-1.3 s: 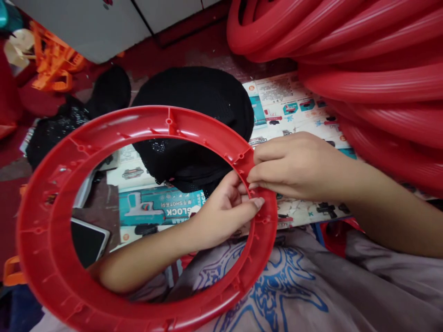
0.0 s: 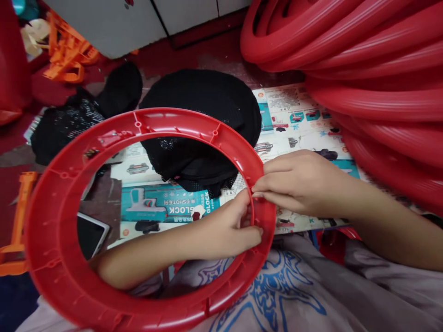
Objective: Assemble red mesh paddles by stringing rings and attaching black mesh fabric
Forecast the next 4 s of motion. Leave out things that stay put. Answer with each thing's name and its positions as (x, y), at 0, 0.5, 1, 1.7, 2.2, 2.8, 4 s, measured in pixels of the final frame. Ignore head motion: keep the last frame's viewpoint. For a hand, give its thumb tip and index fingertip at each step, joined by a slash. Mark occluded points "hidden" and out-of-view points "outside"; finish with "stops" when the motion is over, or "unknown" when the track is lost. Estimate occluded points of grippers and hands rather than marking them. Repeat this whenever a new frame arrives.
red plastic ring frame: (150, 221) (150, 227) (147, 225) (136, 223) (145, 222) (149, 226) (142, 230)
left hand: (264, 236)/(275, 200) (263, 207)/(256, 185) (258, 242)/(263, 212) (256, 217)/(257, 185) (259, 250)/(274, 212) (261, 248)/(277, 208) unknown
right hand: (260, 190)/(258, 195) (257, 184)/(261, 190) (259, 192)/(259, 193) (259, 184)/(264, 185) (260, 196)/(257, 204) (263, 200)/(264, 205) (260, 195)/(264, 201)

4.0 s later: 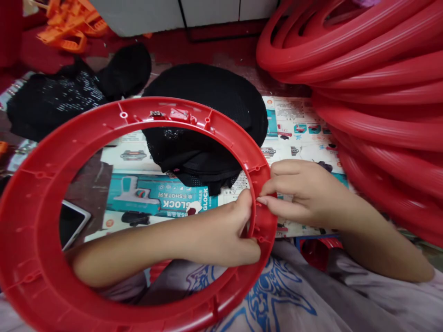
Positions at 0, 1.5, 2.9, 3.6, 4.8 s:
red plastic ring frame: (136, 219) (142, 219) (129, 218) (142, 211) (140, 216)
right hand: (263, 196)/(264, 202) (261, 197)/(264, 199) (262, 186)/(262, 186) (268, 198)/(275, 201) (266, 190)/(262, 191)

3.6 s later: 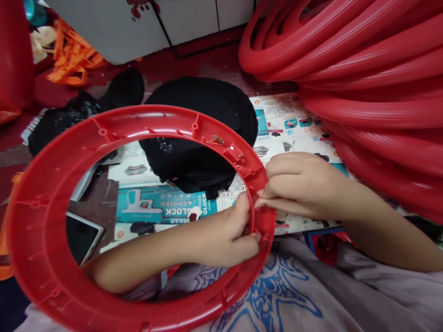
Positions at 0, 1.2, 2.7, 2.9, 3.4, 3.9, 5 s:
red plastic ring frame: (142, 221) (141, 226) (154, 227) (154, 228) (148, 230) (144, 228) (135, 247)
left hand: (258, 239)/(266, 212) (266, 239)/(263, 203) (265, 245)/(275, 209) (263, 245)/(275, 206) (260, 228)/(265, 202) (259, 233)/(267, 193) (256, 213)/(255, 175)
right hand: (258, 198)/(268, 200) (256, 189)/(255, 191) (261, 195)/(262, 197) (261, 192)/(271, 198) (264, 200)/(269, 208) (257, 188)/(253, 191) (253, 186)/(240, 168)

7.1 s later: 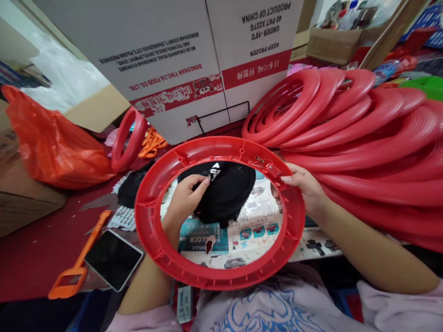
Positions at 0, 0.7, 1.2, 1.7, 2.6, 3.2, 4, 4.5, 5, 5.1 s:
red plastic ring frame: (220, 213) (219, 210) (219, 211) (219, 211) (198, 238) (198, 231) (195, 236) (193, 241) (188, 245) (189, 244)
left hand: (209, 181)/(210, 182) (206, 181)/(206, 179) (206, 181)/(208, 181) (208, 181)/(209, 181) (195, 224)/(183, 196) (194, 219)/(181, 192) (194, 217)/(183, 195) stops
right hand: (278, 181)/(272, 176) (278, 182)/(272, 177) (277, 182)/(272, 178) (277, 182)/(272, 178) (253, 215)/(250, 199) (236, 198)/(234, 208) (247, 198)/(245, 208) (229, 201)/(227, 207) (229, 199)/(227, 211) (229, 198)/(227, 211)

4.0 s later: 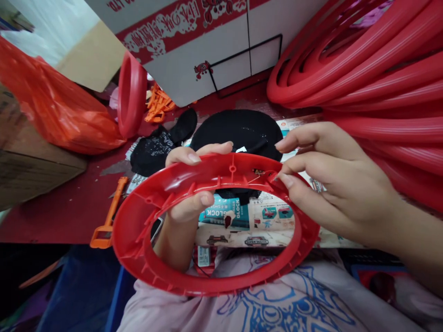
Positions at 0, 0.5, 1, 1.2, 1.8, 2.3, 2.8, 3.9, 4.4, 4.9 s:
red plastic ring frame: (216, 224) (213, 230) (207, 234) (209, 232) (213, 230) (208, 229) (205, 227) stops
left hand: (214, 198)/(195, 167) (216, 194)/(198, 163) (219, 197)/(199, 165) (217, 197)/(198, 164) (221, 191)/(202, 157) (208, 175)/(193, 154) (215, 166)/(227, 147) (210, 175)/(206, 148) stops
right hand: (289, 175)/(284, 189) (263, 179)/(257, 185) (261, 175)/(257, 190) (261, 174)/(257, 190) (263, 169)/(265, 185) (252, 172)/(258, 184) (234, 188)/(228, 180) (267, 190)/(266, 174) (269, 187)/(267, 179) (270, 190)/(266, 178)

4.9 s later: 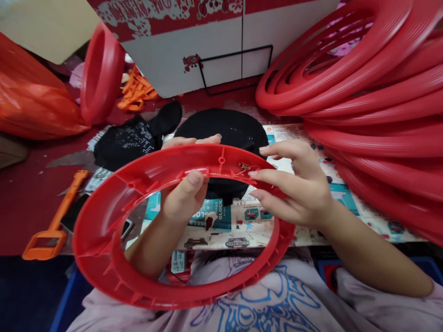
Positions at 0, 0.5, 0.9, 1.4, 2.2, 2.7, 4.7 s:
red plastic ring frame: (185, 227) (183, 227) (181, 227) (182, 229) (155, 231) (150, 238) (172, 231)
left hand: (193, 172)/(194, 144) (194, 170)/(194, 144) (195, 170)/(195, 144) (199, 172)/(195, 145) (156, 156)/(144, 132) (157, 156)/(149, 135) (159, 145)/(157, 119)
right hand: (255, 192)/(252, 179) (256, 190)/(255, 177) (256, 188)/(253, 180) (257, 187)/(253, 181) (242, 152)/(238, 141) (266, 145)/(266, 138) (298, 195)/(267, 181)

